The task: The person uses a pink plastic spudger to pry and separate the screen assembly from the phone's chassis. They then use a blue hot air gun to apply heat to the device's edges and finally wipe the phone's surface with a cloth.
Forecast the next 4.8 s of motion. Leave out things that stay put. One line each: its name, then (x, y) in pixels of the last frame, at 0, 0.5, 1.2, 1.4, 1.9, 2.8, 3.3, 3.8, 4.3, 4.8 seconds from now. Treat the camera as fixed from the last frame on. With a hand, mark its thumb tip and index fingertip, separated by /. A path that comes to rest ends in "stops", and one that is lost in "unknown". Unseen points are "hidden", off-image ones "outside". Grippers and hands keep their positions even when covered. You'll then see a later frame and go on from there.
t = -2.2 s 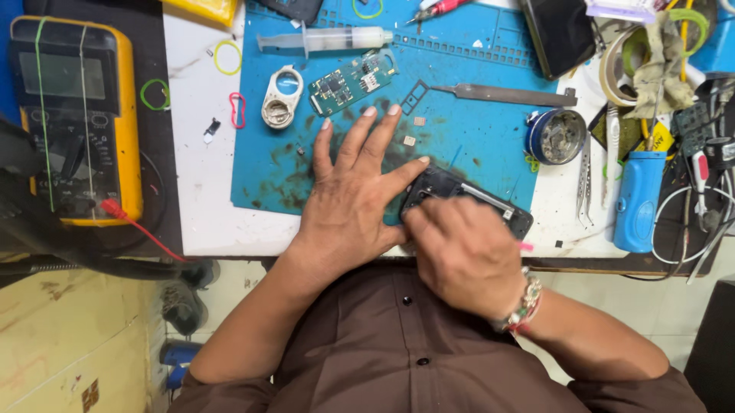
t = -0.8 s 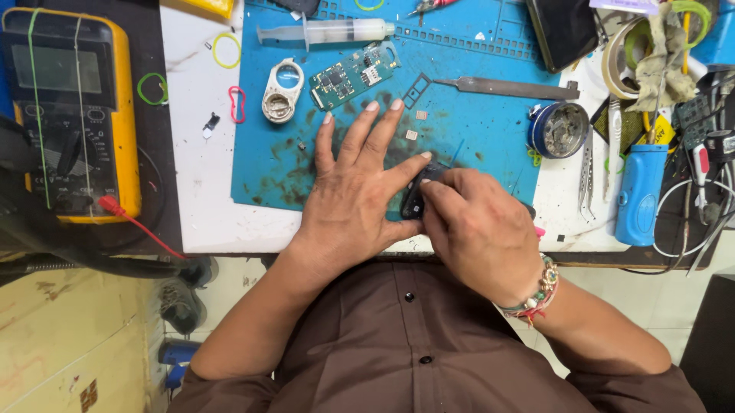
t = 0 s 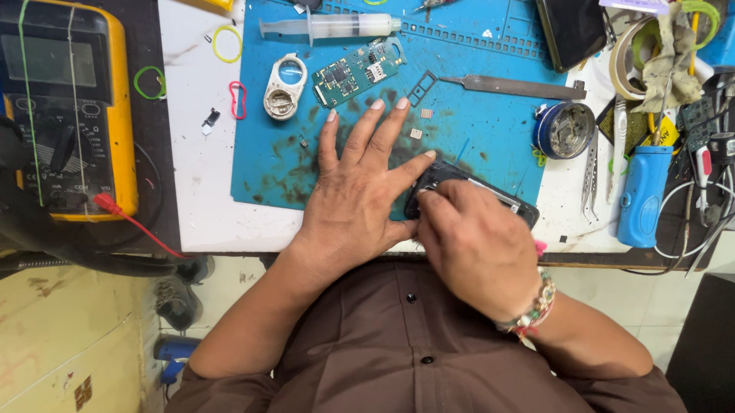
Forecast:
pink-handled pry tool: (537, 245) (539, 236) (530, 234) (525, 219) (527, 210) (522, 199) (523, 197) stops
right hand: (423, 218)/(423, 195) (427, 213)/(425, 191) (427, 232)/(416, 207) (429, 234)/(412, 213) (430, 227)/(419, 207) (434, 226)/(421, 215) (434, 225)/(421, 214) (435, 225)/(420, 215) (438, 225)/(421, 217) (438, 227)/(417, 212)

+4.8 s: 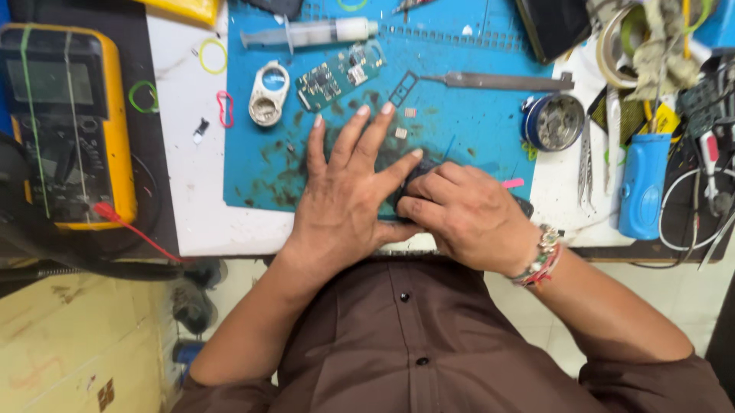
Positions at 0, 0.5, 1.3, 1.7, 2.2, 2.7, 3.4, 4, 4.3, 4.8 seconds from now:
pink-handled pry tool: (510, 184) (507, 181) (509, 183) (509, 179) (506, 173) hidden hidden (556, 193) (537, 170) (508, 144)
left hand: (417, 232)/(418, 155) (419, 231)/(418, 154) (417, 232)/(417, 154) (415, 232)/(416, 156) (414, 233)/(416, 154) (412, 218)/(407, 177) (412, 243)/(408, 208) (414, 237)/(410, 204) (415, 237)/(409, 203) (410, 233)/(407, 199)
right hand: (427, 223)/(404, 210) (426, 223)/(403, 209) (427, 226)/(403, 210) (429, 225)/(403, 212) (437, 226)/(410, 217) (465, 183)/(472, 171) (461, 187)/(466, 174) (442, 183)/(448, 163) (437, 177)/(430, 165) (493, 124)/(497, 118)

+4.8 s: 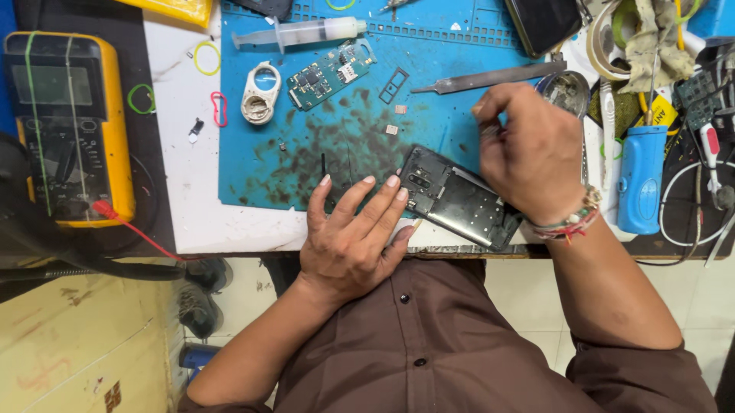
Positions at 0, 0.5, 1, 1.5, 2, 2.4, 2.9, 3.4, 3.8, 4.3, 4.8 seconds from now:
black opened phone chassis: (459, 198) (468, 199) (459, 184) (476, 171) (471, 170) (468, 169) (469, 166) (471, 168) (472, 168) (471, 167) (463, 171)
pink-handled pry tool: (501, 133) (564, 157) (572, 147) (581, 138) (590, 128) (619, 26) (619, 17) (614, 17) (581, 31) (567, 121) (553, 207)
left hand: (407, 225)/(403, 191) (419, 234)/(418, 162) (434, 224)/(408, 162) (437, 245)/(428, 179) (437, 246)/(426, 174) (437, 244)/(425, 172) (440, 244)/(426, 171) (441, 246)/(427, 173) (441, 244)/(428, 174) (441, 245)/(427, 172) (433, 247)/(417, 144)
right hand: (486, 114)/(489, 107) (523, 136)/(557, 116) (528, 181)/(533, 164) (486, 193)/(491, 180) (582, 120)/(581, 85) (617, 36)/outside (626, 33)/outside (620, 31)/outside (601, 30)/outside (564, 89)/(548, 54) (449, 199)/(436, 181)

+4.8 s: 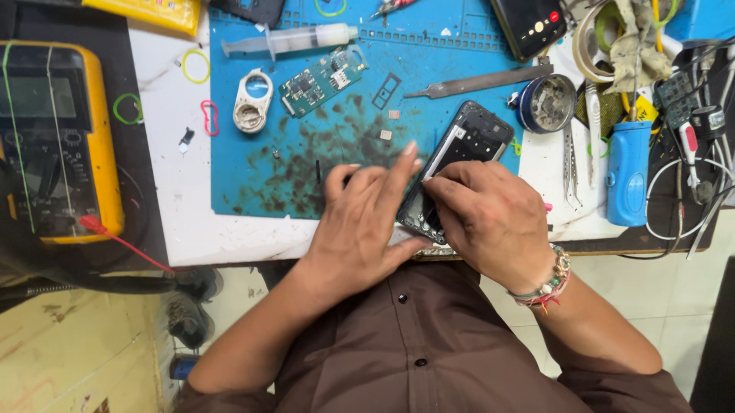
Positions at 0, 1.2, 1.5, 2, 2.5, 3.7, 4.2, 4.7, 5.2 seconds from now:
pink-handled pry tool: (546, 206) (531, 224) (526, 235) (539, 227) (540, 227) (536, 227) (534, 227) (533, 219) (527, 239)
left hand: (427, 249)/(410, 146) (418, 241)/(419, 132) (414, 237)/(418, 133) (420, 238)/(416, 133) (418, 239)/(418, 135) (419, 235)/(420, 136) (417, 236)/(418, 136) (416, 237)/(418, 135) (414, 242)/(421, 138)
right hand: (442, 200)/(429, 182) (428, 222)/(418, 197) (425, 232)/(414, 212) (422, 217)/(419, 198) (423, 224)/(418, 202) (424, 222)/(417, 198) (431, 234)/(413, 203) (430, 223)/(413, 193) (429, 234)/(412, 204)

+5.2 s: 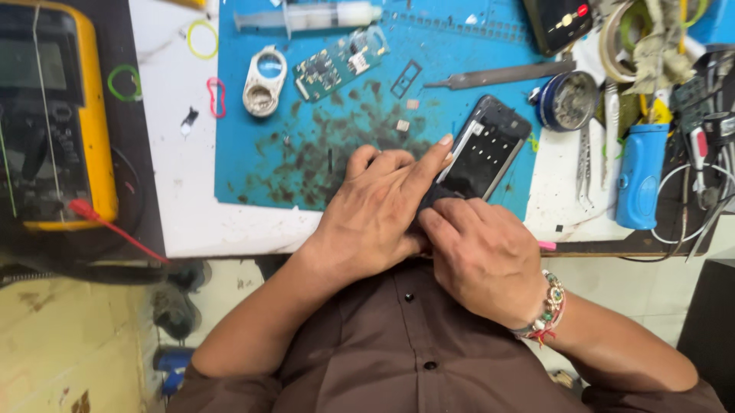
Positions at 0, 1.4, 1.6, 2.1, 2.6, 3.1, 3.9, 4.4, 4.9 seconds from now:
pink-handled pry tool: (546, 245) (524, 186) (530, 201) (525, 187) (530, 202) (542, 219) (541, 236) (544, 236) (544, 242)
right hand: (442, 236)/(428, 205) (436, 234)/(420, 221) (436, 231)/(421, 217) (440, 237)/(416, 221) (433, 228)/(415, 213) (441, 210)/(430, 198) (442, 222)/(425, 202) (446, 227)/(429, 205) (442, 237)/(426, 211)

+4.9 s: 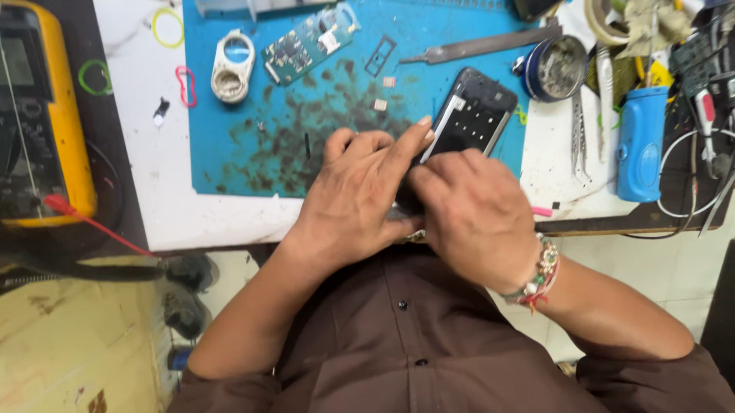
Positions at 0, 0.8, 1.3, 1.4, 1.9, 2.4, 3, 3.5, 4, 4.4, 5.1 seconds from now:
black opened phone chassis: (457, 142) (453, 139) (462, 143) (462, 143) (462, 143) (462, 143) (462, 143) (462, 143) (462, 143) (458, 144) (424, 151)
pink-handled pry tool: (540, 211) (562, 172) (577, 147) stops
dirty beige cloth: (655, 23) (655, 23) (655, 23) (655, 23) (655, 23) (655, 23) (655, 23) (655, 23) (655, 23) (655, 23) outside
left hand: (415, 225)/(423, 117) (425, 222)/(415, 112) (414, 216)/(407, 182) (417, 216)/(400, 200) (419, 220)/(396, 195) (452, 238)/(415, 156) (451, 226)/(427, 125) (491, 187)/(461, 59) (423, 180)/(385, 175) (451, 212)/(458, 139) (458, 198)/(450, 129)
right hand: (432, 211)/(413, 185) (459, 157)/(453, 149) (494, 148)/(510, 130) (480, 156)/(497, 135) (481, 173)/(494, 155) (472, 177)/(483, 155) (462, 184)/(492, 138) (469, 185)/(491, 138) (508, 186)/(524, 193) (644, 93)/(661, 70) outside

